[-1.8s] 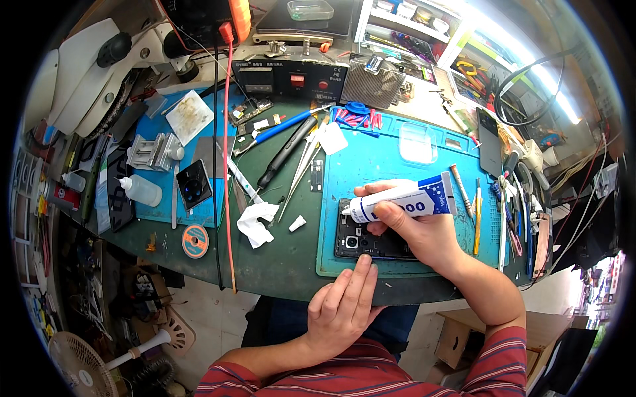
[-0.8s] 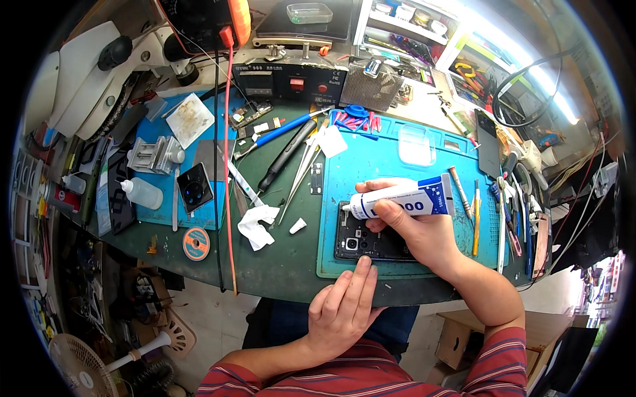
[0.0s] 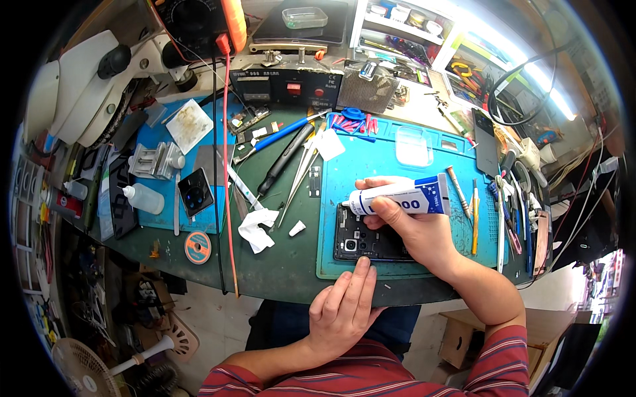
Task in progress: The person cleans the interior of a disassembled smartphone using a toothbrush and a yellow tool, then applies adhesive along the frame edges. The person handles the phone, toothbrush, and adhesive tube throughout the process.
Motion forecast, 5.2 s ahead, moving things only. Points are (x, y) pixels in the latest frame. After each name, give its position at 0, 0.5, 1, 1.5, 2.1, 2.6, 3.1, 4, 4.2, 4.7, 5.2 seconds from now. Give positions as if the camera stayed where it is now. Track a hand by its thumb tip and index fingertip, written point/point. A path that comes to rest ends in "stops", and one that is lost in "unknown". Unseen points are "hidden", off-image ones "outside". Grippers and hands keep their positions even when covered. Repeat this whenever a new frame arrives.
white and blue adhesive tube: (399, 198) (401, 197) (416, 172) (398, 173) (400, 175) (401, 175) (405, 175) (414, 176) (416, 176) (421, 178) (425, 179)
left hand: (383, 299)/(367, 271) (381, 299)/(366, 271) (386, 311)/(372, 281) (396, 310)/(392, 279) (393, 308)/(391, 279) (391, 307)/(390, 278) stops
right hand: (375, 200)/(364, 185) (377, 198)/(367, 186) (402, 165)/(385, 165) (376, 177)/(372, 177) (377, 177)/(374, 179) (380, 180)/(375, 179) (384, 179)/(379, 179) (392, 178)/(391, 179) (394, 178)/(393, 180) (400, 179)/(398, 179) (405, 179)/(404, 181)

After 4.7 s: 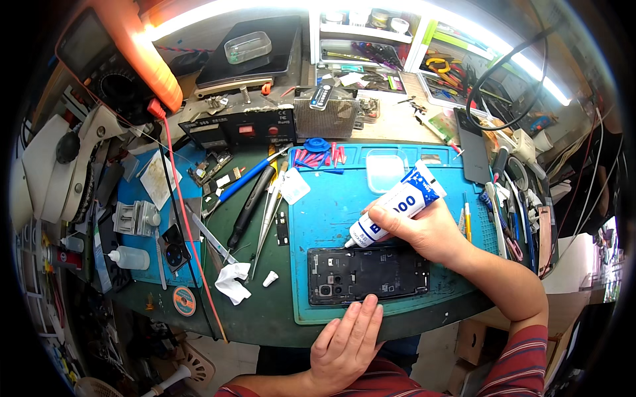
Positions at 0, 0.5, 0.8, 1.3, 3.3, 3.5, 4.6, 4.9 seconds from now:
white and blue adhesive tube: (397, 207) (403, 207) (407, 207) (411, 208) (433, 207) (436, 208) (445, 207) (448, 208)
right hand: (372, 214)/(373, 210) (378, 212)/(380, 211) (383, 214)/(379, 209) (388, 214)/(385, 210) (412, 211)/(410, 211) (414, 211)/(413, 212) (425, 211)/(422, 212) (428, 211)/(424, 211)

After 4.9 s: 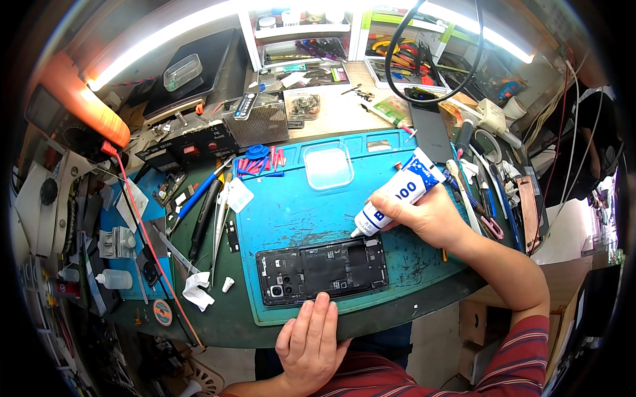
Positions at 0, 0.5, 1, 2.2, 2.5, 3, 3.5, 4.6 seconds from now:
white and blue adhesive tube: (399, 195) (405, 194) (411, 194) (421, 194) (421, 194) (426, 194) (427, 195) (432, 208)
right hand: (375, 201)/(376, 201) (381, 200)/(382, 198) (390, 198)/(387, 195) (398, 199)/(399, 197) (399, 197)/(400, 198) (403, 197)/(405, 197) (405, 200)/(404, 199) (409, 217)/(405, 213)

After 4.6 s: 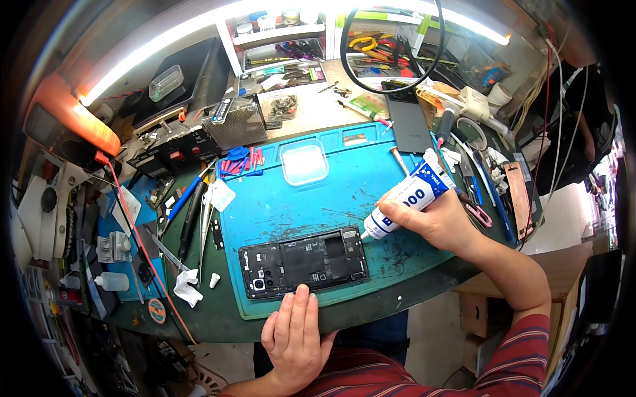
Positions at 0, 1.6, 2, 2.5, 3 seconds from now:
white and blue adhesive tube: (409, 198) (412, 214) (413, 218) (414, 225) (415, 229)
right hand: (385, 207)/(383, 204) (387, 225)/(387, 221) (388, 231)/(388, 224) (391, 235)/(389, 228) (391, 241)/(392, 232)

